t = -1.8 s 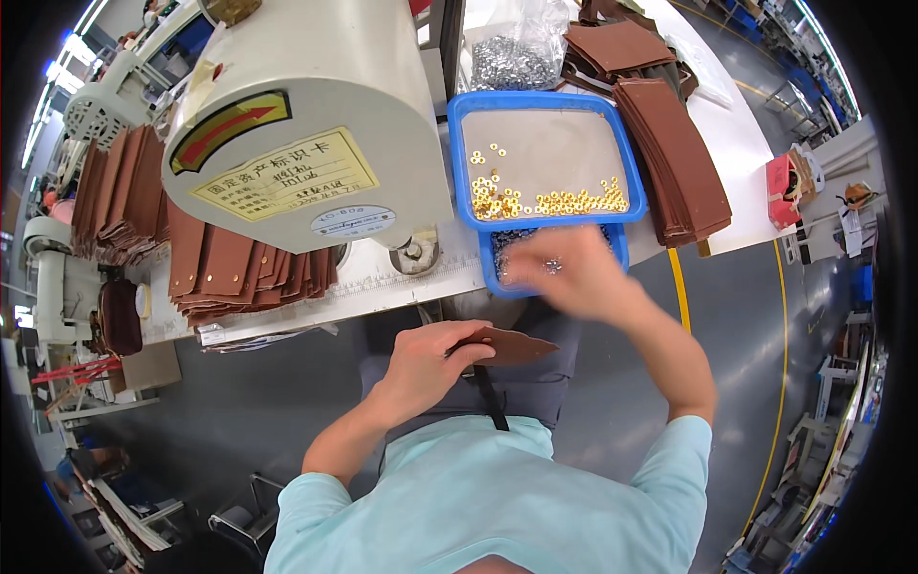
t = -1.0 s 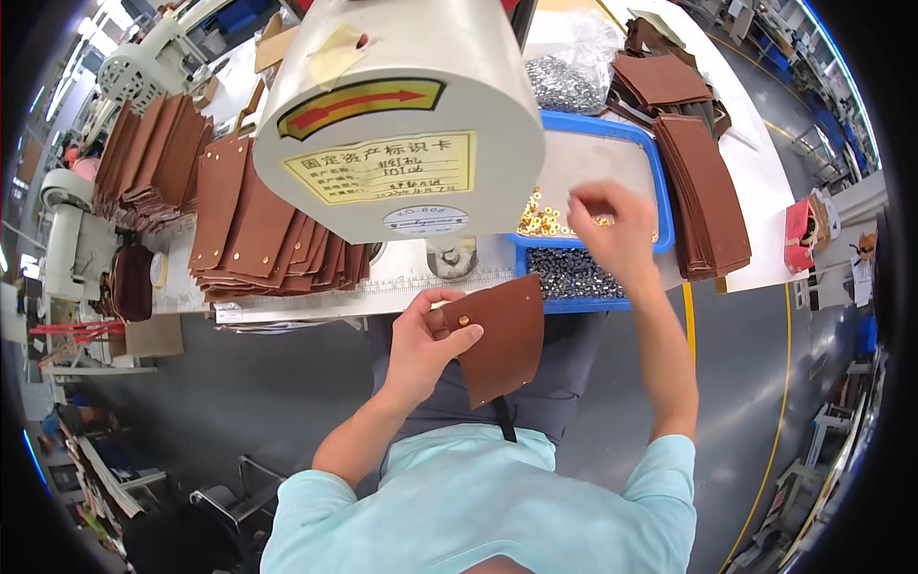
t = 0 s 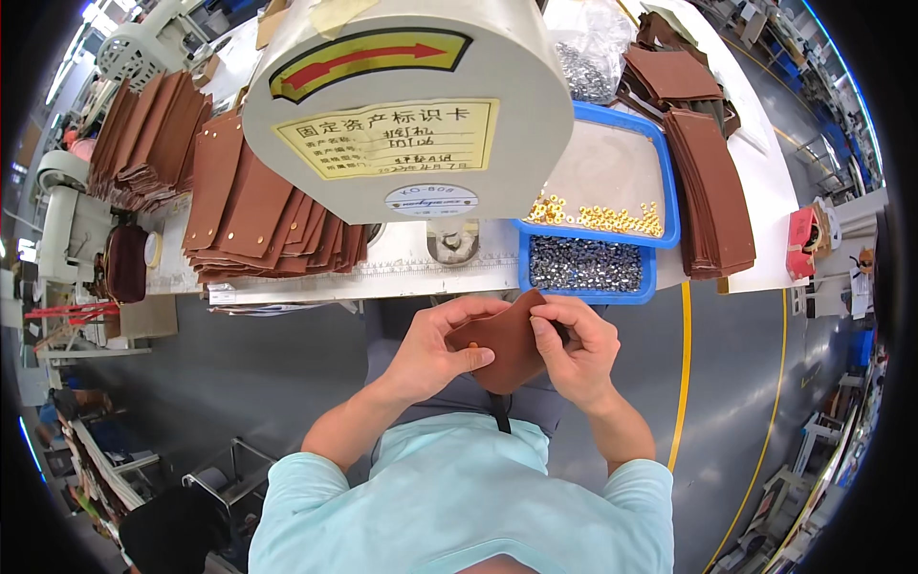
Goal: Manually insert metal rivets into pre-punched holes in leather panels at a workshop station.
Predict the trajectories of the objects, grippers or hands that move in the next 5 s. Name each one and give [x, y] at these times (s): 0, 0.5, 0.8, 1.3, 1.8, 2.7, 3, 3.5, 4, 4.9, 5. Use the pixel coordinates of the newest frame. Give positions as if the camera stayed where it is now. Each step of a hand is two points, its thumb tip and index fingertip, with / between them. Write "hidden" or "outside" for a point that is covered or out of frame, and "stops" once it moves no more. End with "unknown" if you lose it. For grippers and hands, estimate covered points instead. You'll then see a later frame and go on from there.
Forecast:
brown leather panel: [506, 346] [524, 340] [525, 328] [528, 338] [522, 355] [525, 358] [523, 359] [514, 358] [514, 349] [507, 365] [512, 361]
left hand: [495, 359]/[506, 308] [507, 347]/[513, 314] [505, 351]/[516, 338] [501, 359]/[506, 356] [502, 363]/[506, 360] [502, 367]/[504, 360] [505, 369]/[498, 363] [504, 371]/[492, 364] [506, 353]/[501, 341] [518, 386]/[523, 348] [510, 379]/[515, 343]
right hand: [535, 323]/[535, 308] [551, 304]/[545, 287] [559, 274]/[557, 259] [561, 281]/[559, 274] [529, 351]/[522, 344] [524, 377]/[522, 349] [526, 374]/[520, 348] [523, 362]/[529, 345] [522, 351]/[531, 329] [517, 370]/[532, 355] [508, 381]/[531, 329]

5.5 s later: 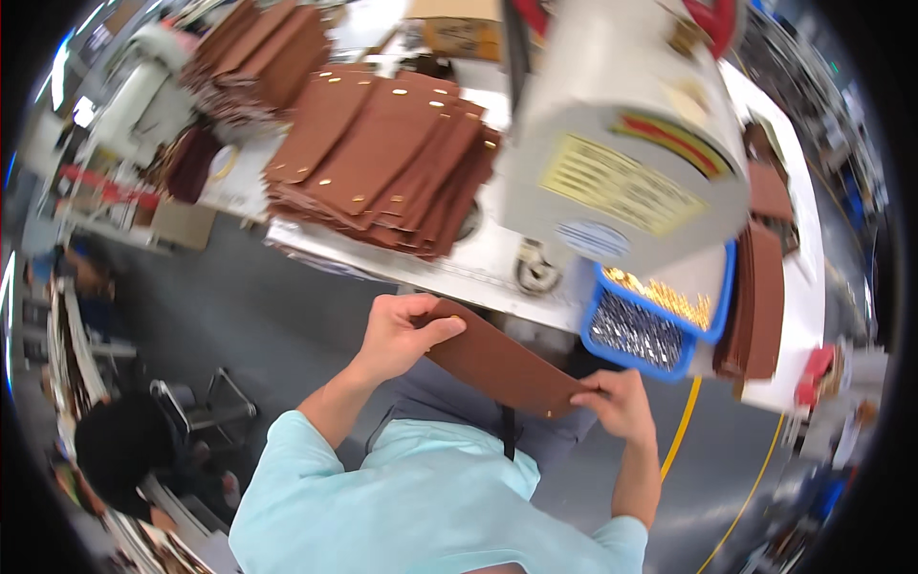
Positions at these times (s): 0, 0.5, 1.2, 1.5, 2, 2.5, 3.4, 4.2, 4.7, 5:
brown leather panel: [499, 362] [364, 231] [393, 154] stops
brown leather panel: [765, 298] [765, 298] [765, 298] [765, 298] [796, 301] [595, 372] [568, 369] [562, 386] [576, 392] [568, 380]
left hand: [460, 324]/[460, 318] [363, 240]/[345, 189] [416, 305]/[418, 327] [511, 434]/[516, 422] [544, 413]/[557, 392] [601, 347]/[605, 339] [567, 337]/[580, 322] [563, 372]/[573, 353] [559, 384]/[568, 372] [551, 395]/[561, 391]
right hand: [572, 401]/[577, 392] [444, 366]/[454, 303] [733, 327]/[755, 314] [740, 338]/[771, 327] [778, 348]/[778, 348] [605, 422]/[615, 411] [620, 324]/[621, 316] [574, 367]/[592, 345] [620, 334]/[622, 323] [619, 330]/[622, 325]

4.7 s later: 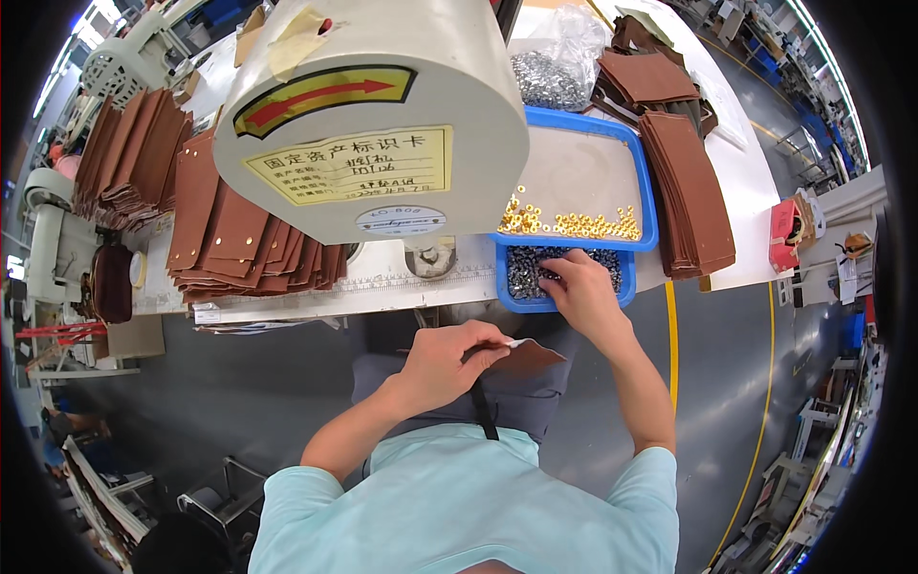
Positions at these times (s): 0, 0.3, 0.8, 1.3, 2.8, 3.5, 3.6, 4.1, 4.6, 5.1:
brown leather panel: [516, 357] [499, 350] [512, 361] [498, 360] [481, 363] [515, 390] [516, 388] [488, 351] [473, 336] [498, 368]
small gold rivet: hidden hidden hidden hidden hidden hidden hidden hidden [520, 160] [488, 319]
left hand: [498, 355]/[502, 340] [494, 369]/[498, 363] [498, 367]/[498, 355] [494, 379]/[499, 379] [483, 376]/[492, 376] [486, 391]/[497, 383] [487, 391]/[499, 380] [471, 355]/[484, 304] [451, 337]/[446, 310] [471, 344]/[482, 309]
right hand: [549, 279]/[547, 267] [547, 275]/[548, 269] [557, 266]/[558, 256] [515, 371]/[505, 346] [506, 377]/[501, 372] [497, 403]/[503, 381] [501, 397]/[504, 379] [507, 303]/[503, 281] [527, 188]/[528, 186] [499, 325]/[497, 319]

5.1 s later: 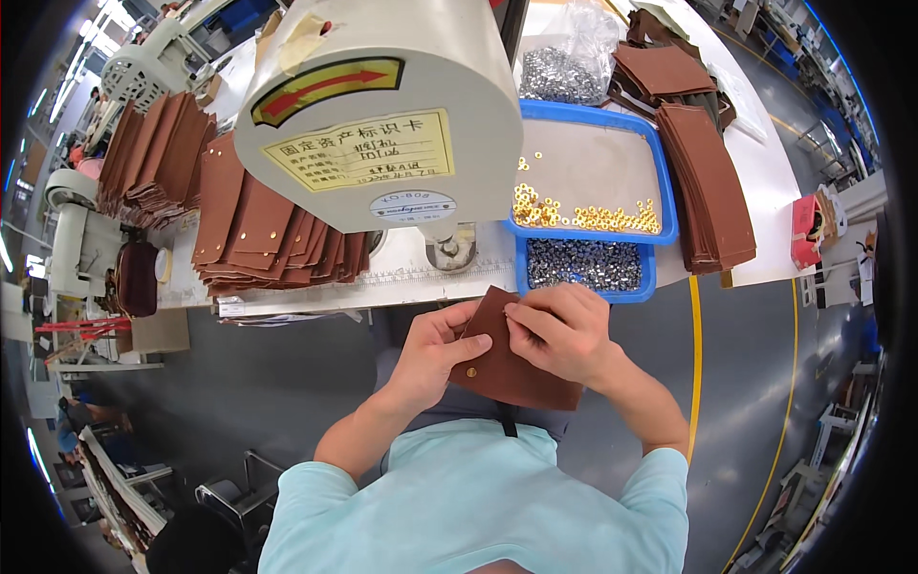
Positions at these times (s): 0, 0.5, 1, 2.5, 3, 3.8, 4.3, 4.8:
brown leather panel: [514, 359] [495, 360] [515, 335] [507, 355] [513, 359] [512, 356] [515, 359] [516, 340]
small gold rivet: [506, 311] [507, 342] hidden hidden hidden hidden hidden hidden
left hand: [490, 336]/[501, 302] [501, 350]/[509, 327] [486, 359]/[498, 349] [494, 364]/[502, 358] [494, 363]/[504, 354] [498, 368]/[506, 360] [495, 364]/[506, 355] [503, 362]/[513, 345]
right hand: [517, 318]/[516, 312] [513, 344]/[517, 336] [558, 275]/[552, 263] [521, 360]/[509, 351] [515, 375]/[508, 347] [520, 354]/[506, 352] [516, 373]/[512, 350] [518, 353]/[519, 340]

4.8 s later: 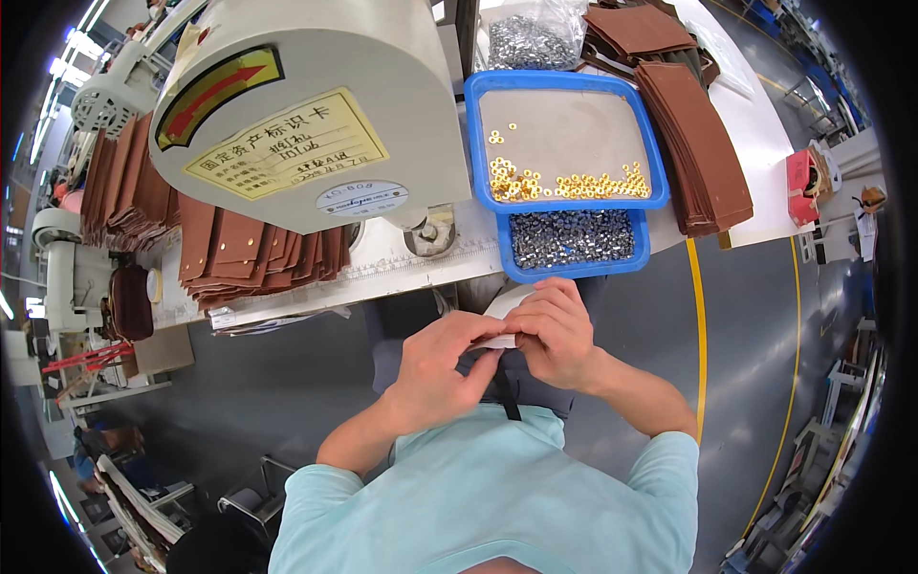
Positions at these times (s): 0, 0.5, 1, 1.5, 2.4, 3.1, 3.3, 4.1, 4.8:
brown leather panel: [505, 323] [493, 346] [524, 303] [502, 304] [484, 330] [506, 335] [504, 342] [508, 340] [515, 351]
small gold rivet: hidden hidden hidden [535, 176] [484, 285] hidden hidden hidden hidden
left hand: [493, 347]/[501, 329] [437, 329]/[440, 311] [450, 349]/[443, 324] [480, 300]/[484, 289] [482, 292]/[487, 267] [489, 304]/[489, 288] [490, 307]/[490, 292] [502, 357]/[504, 348] [504, 358]/[505, 349]
right hand: [509, 335]/[508, 322] [557, 340]/[548, 318] [561, 276]/[560, 246] [543, 185]/[534, 171] [496, 289]/[493, 279] [563, 250]/[561, 237] [556, 245]/[557, 237] [533, 317]/[527, 296] [524, 344]/[504, 301]

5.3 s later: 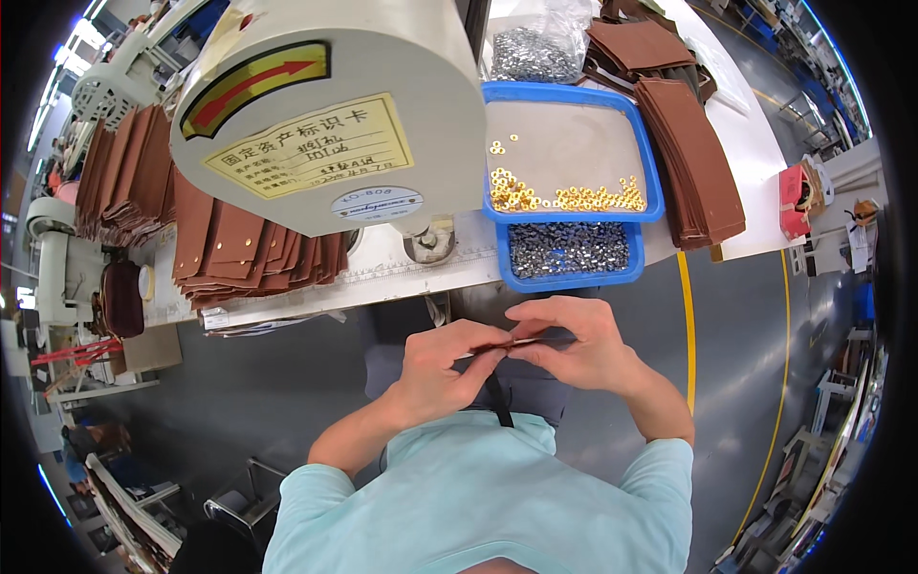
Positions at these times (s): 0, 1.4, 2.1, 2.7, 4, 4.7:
brown leather panel: [509, 344] [474, 329] [479, 336] [497, 330] [490, 344] [478, 342]
left hand: [502, 355]/[507, 340] [461, 318]/[461, 282] [484, 334]/[488, 310] [475, 352]/[480, 347] [492, 364]/[496, 362] [483, 367]/[483, 365]
right hand: [517, 353]/[509, 312] [535, 151]/[534, 145] [499, 322]/[501, 311] [549, 248]/[548, 241] [516, 357]/[514, 354] [502, 358]/[498, 358]

